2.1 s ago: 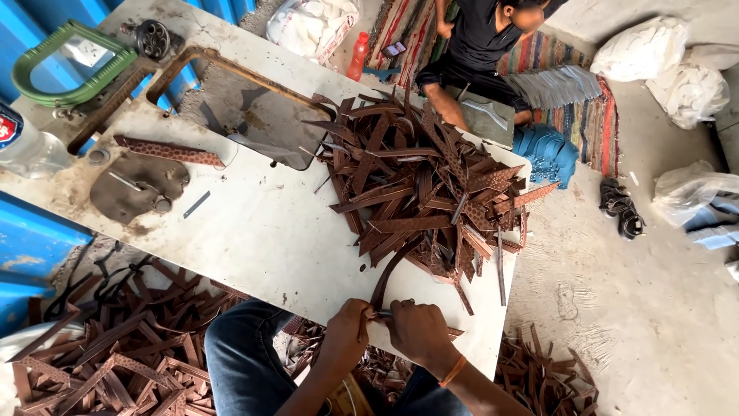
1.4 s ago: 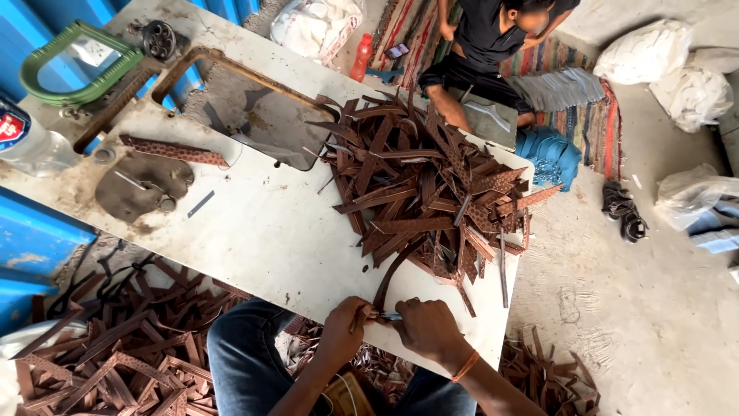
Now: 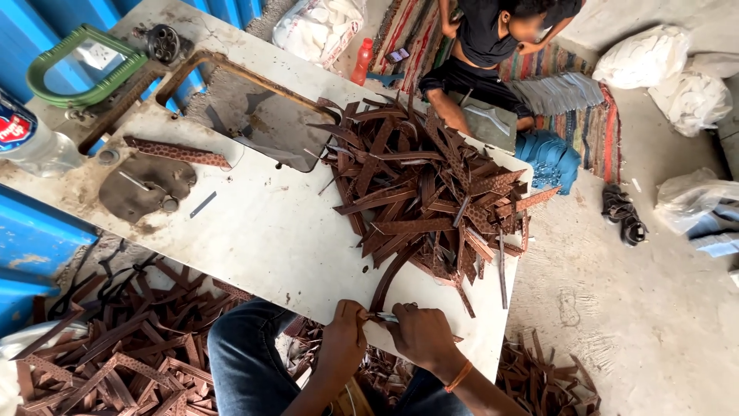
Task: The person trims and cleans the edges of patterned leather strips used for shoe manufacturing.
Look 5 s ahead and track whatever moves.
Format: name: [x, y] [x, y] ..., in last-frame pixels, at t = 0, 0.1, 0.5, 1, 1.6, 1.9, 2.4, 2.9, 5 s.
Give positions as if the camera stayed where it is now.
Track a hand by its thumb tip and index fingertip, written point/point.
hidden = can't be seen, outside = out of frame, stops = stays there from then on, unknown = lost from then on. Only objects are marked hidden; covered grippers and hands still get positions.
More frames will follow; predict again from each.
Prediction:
small thread snips with blue handle: [388, 317] [387, 315] [386, 316] [383, 316] [386, 316] [386, 315] [383, 315] [410, 311] [478, 315]
left hand: [360, 325]/[358, 313] [360, 325]/[358, 314] [358, 313]/[357, 314] [358, 320]/[357, 313] [360, 316]/[359, 314] [354, 309]/[357, 311] [356, 313]/[355, 314] [347, 311]/[352, 314] unknown
right hand: [383, 321]/[398, 323] [383, 322]/[398, 321] [383, 320]/[398, 323] [379, 323]/[396, 322] [377, 324]/[396, 326] [379, 320]/[394, 325] [379, 323]/[394, 318] [383, 323]/[396, 312] [461, 300]/[446, 304]

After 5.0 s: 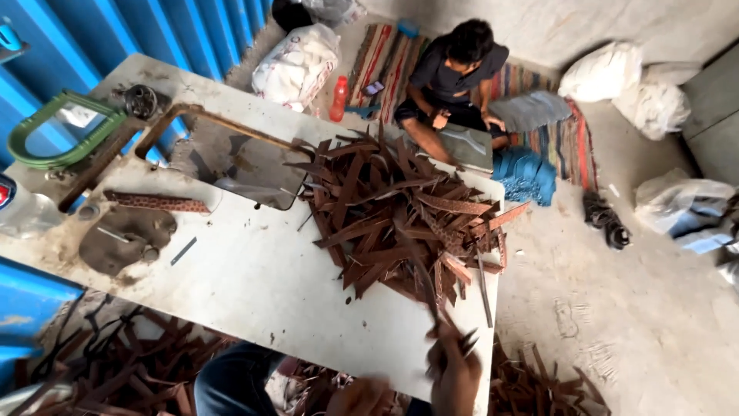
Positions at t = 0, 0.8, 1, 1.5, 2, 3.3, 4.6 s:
small thread snips with blue handle: [465, 341] [405, 391] [409, 342] [377, 362] [383, 354] [377, 347] [376, 349]
V-shaped brown leather strap: [432, 298] [361, 318] [359, 319] [371, 329] stops
right hand: [447, 327]/[433, 332] [391, 384]/[392, 379] [398, 335]/[400, 318] [365, 367]/[372, 366] [375, 358]/[389, 351] stops

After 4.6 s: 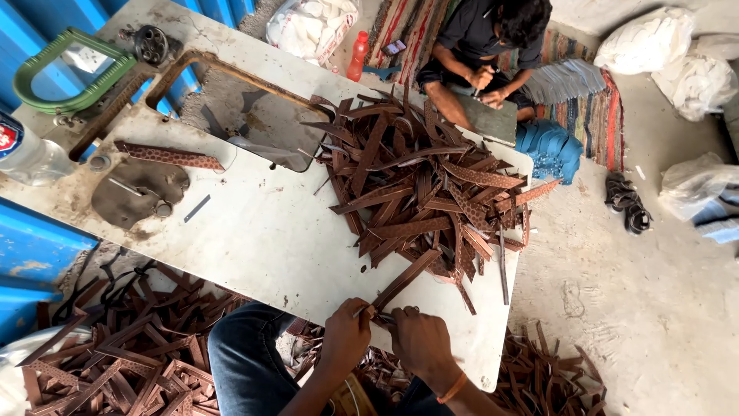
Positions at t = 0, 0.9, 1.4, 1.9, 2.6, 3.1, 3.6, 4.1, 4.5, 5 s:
small thread snips with blue handle: [387, 317] [385, 315] [386, 314] [379, 313] [380, 310] [380, 313] [374, 312] [382, 319] [427, 336] [347, 302]
V-shaped brown leather strap: [386, 297] [383, 298] [383, 299] [382, 297] [381, 296] [376, 297] [376, 298] [375, 302] [423, 315] hidden
left hand: [370, 309]/[366, 311] [365, 311]/[362, 311] [359, 307]/[358, 311] [359, 304]/[359, 312] [360, 307]/[362, 312] [357, 310]/[359, 311] [353, 308]/[352, 317] [341, 300]/[347, 301] [265, 327]/[279, 325] [358, 365]/[364, 364]
right hand: [388, 325]/[398, 324] [382, 323]/[392, 322] [377, 320]/[396, 328] [381, 324]/[391, 325] [383, 321]/[392, 320] [379, 321]/[387, 317] [374, 322]/[383, 315] [373, 327]/[382, 316] [405, 343]/[405, 335] [356, 305]/[334, 293]

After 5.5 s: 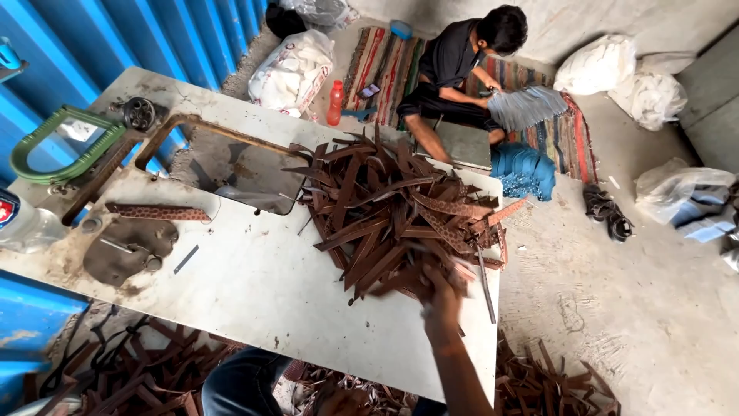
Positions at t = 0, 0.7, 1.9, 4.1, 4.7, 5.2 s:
small thread snips with blue handle: [368, 340] [404, 345] [391, 344] hidden hidden hidden
V-shaped brown leather strap: [410, 277] [396, 325] [372, 335] hidden hidden hidden
left hand: [357, 387]/[361, 389] [361, 388]/[365, 393] [369, 362]/[368, 345] unknown
right hand: [427, 269]/[428, 270] [384, 363]/[384, 355] [386, 339]/[399, 334] unknown

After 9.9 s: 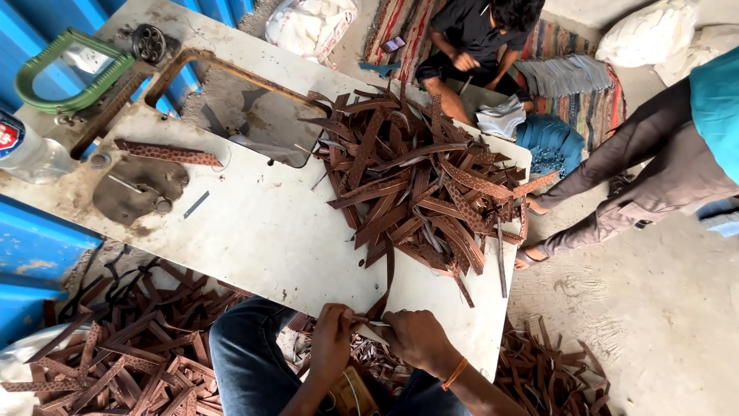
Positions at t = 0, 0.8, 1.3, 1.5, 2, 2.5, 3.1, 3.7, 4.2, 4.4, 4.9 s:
small thread snips with blue handle: [379, 325] [382, 324] [377, 320] [374, 317] hidden hidden [405, 334] [392, 304] [384, 314] [390, 315] [411, 311]
V-shaped brown leather strap: [379, 306] [376, 307] [378, 305] [377, 305] [386, 318] [237, 361] hidden hidden hidden hidden hidden
left hand: [350, 317]/[352, 317] [342, 309]/[350, 313] [345, 311]/[350, 315] [341, 311]/[350, 315] [320, 336]/[318, 319] [361, 377]/[361, 379] [369, 305]/[377, 305] [356, 311]/[354, 299] [364, 321]/[368, 300] [374, 320]/[369, 303] [373, 306]/[373, 306]
right hand: [378, 330]/[389, 331] [375, 327]/[391, 331] [372, 324]/[385, 325] [369, 321]/[384, 323] [377, 344]/[380, 337] [353, 312]/[358, 290] [387, 337]/[390, 317] [382, 301]/[393, 295] [376, 308]/[377, 308] [379, 318]/[376, 311] [393, 322]/[408, 305]

